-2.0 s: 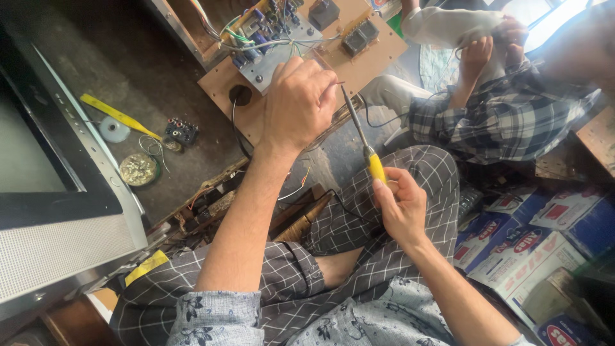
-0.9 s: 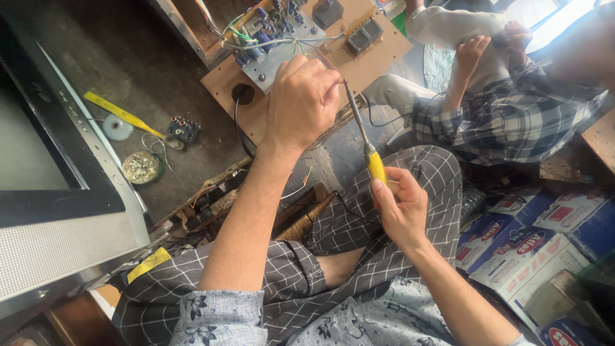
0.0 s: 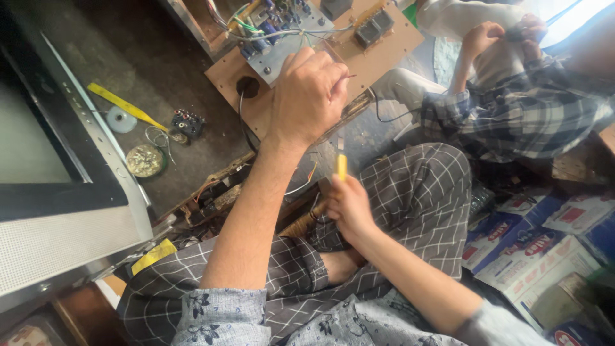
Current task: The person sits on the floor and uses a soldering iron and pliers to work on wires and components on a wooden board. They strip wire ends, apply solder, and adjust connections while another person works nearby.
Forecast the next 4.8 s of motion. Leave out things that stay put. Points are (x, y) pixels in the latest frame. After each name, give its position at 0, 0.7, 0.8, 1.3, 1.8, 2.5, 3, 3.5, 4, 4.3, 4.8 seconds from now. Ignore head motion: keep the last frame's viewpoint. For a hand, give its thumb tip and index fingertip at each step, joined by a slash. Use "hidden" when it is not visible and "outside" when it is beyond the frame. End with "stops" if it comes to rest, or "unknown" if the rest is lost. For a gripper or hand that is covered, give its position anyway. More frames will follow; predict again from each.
wooden tool drawer: (245, 173) (245, 173) (245, 173) (245, 173) (292, 169) (291, 168) (291, 168) (291, 168) (291, 168) (291, 168) (299, 160)
left hand: (344, 78)/(344, 78) (308, 218)/(302, 206) (291, 212)/(288, 200) (270, 219)/(267, 213) (290, 173)/(279, 165) (249, 189)/(249, 185) (290, 167)/(285, 164) (357, 172)/(353, 166) (376, 184)/(371, 181) (364, 161)/(350, 167) (250, 122)/(238, 141)
right hand: (334, 174)/(332, 172) (272, 118)/(273, 113) (279, 117)/(280, 112) (383, 157)/(383, 146) outside (444, 310)/(436, 279) (378, 224)/(367, 201) (377, 102)/(375, 97) (374, 76)/(371, 74) (401, 137)/(408, 146) (350, 146)/(355, 144)

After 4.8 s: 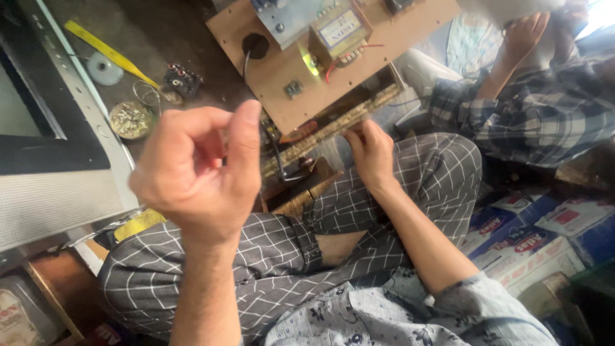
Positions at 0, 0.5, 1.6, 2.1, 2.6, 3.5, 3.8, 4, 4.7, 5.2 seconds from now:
left hand: (249, 99)/(233, 120) (325, 197)/(307, 188) (334, 189)/(305, 188) (335, 190)/(304, 188) (335, 187)/(302, 184) (334, 190)/(307, 190) (334, 197)/(304, 187) (336, 233)/(322, 222) (348, 72)/(345, 60) (378, 57)/(378, 45)
right hand: (348, 132)/(353, 130) outside outside outside outside outside (356, 112)/(350, 109) (304, 102)/(297, 95) (286, 103)/(276, 99) (369, 170)/(355, 173)

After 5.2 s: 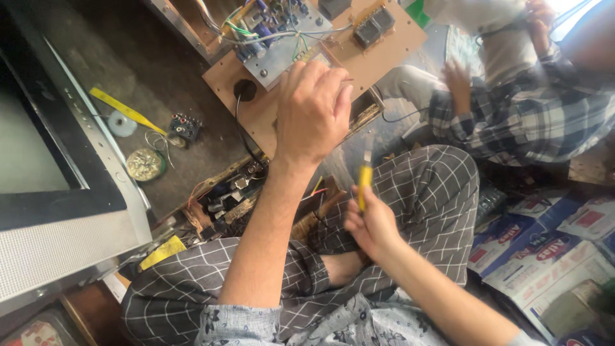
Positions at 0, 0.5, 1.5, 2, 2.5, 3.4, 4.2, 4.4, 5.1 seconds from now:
yellow-handled soldering iron: (366, 165) (421, 159) (420, 170) (435, 162) (420, 144) (383, 146) (395, 146) (386, 147) (382, 147)
left hand: (349, 88)/(347, 79) (347, 88)/(347, 80) (265, 50)/(268, 17) (280, 44)/(276, 5) (340, 82)/(337, 67) (341, 85)/(342, 80) (339, 83)/(337, 72) (340, 85)/(341, 77) (341, 82)/(340, 77)
right hand: (366, 187)/(353, 191) (413, 196)/(403, 192) (412, 202)/(403, 194) (426, 196)/(416, 186) (421, 175)/(418, 159) (391, 176)/(396, 160) (401, 176)/(404, 159) (394, 177)/(397, 160) (390, 177)/(393, 162)

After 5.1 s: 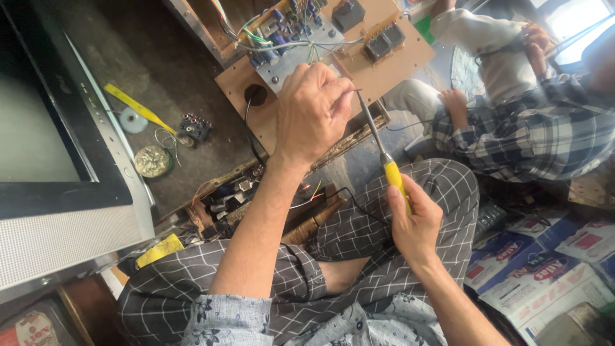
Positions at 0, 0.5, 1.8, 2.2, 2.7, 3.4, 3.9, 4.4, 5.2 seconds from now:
yellow-handled soldering iron: (386, 159) (384, 154) (386, 157) (386, 158) (417, 165) hidden hidden hidden hidden
left hand: (350, 95)/(350, 90) (349, 95)/(349, 91) (351, 93)/(350, 90) (350, 92)/(349, 88) (351, 93)/(348, 91) (348, 93)/(348, 89) (280, 136)/(271, 126) (258, 208)/(252, 210) (233, 202)/(230, 200)
right hand: (393, 189)/(396, 174) (390, 185)/(394, 170) (391, 186)/(396, 171) (390, 189)/(393, 172) (405, 192)/(402, 185) (338, 112)/(325, 113) (356, 157)/(362, 148) (346, 173)/(333, 153) (353, 230)/(346, 216)

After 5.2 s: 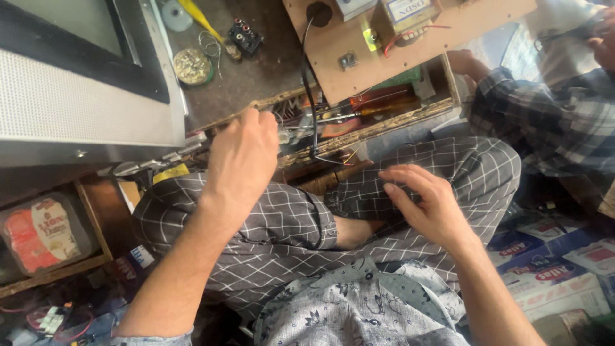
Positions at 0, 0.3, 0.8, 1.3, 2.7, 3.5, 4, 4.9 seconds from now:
red and yellow handled pliers: (334, 128) (334, 128) (384, 137) (454, 150) (457, 65) (455, 61) (451, 66) (414, 124)
left hand: (267, 133)/(263, 131) (302, 128)/(298, 129) (318, 121)/(313, 128) (374, 154)/(371, 132) (437, 39)/(437, 29) (433, 39)/(431, 31) (426, 37)/(431, 32) (433, 37)/(433, 28)
right hand: (387, 188)/(383, 173) (340, 157)/(339, 149) (326, 128)/(344, 115) (451, 166)/(456, 136) (434, 93)/(479, 40) (435, 81)/(469, 46) (439, 102)/(425, 83) (402, 142)/(411, 90)

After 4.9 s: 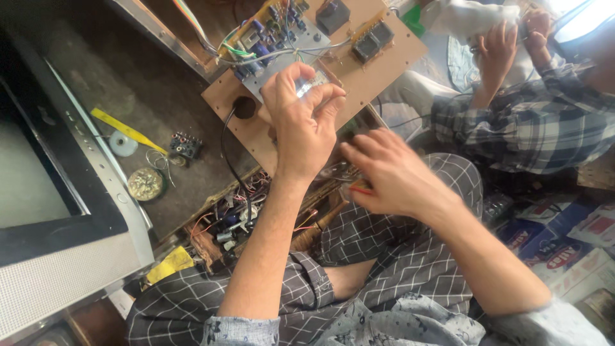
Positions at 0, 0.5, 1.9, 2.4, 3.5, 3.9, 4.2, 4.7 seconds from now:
red and yellow handled pliers: (354, 179) (359, 168) (355, 127) (350, 125) (363, 134) (349, 165) (323, 166) (324, 167)
left hand: (344, 101)/(341, 94) (274, 119)/(270, 111) (313, 105)/(319, 104) (313, 108)/(319, 102) (313, 109)/(319, 106) (245, 162)/(241, 161) (233, 224)/(231, 233) (292, 231)/(290, 232)
right hand: (353, 191)/(345, 144) (366, 185)/(357, 134) (352, 153)/(370, 103) (348, 148)/(357, 100) (354, 164)/(330, 148) (348, 180)/(348, 138) (346, 172)/(351, 153) (363, 212)/(364, 203)

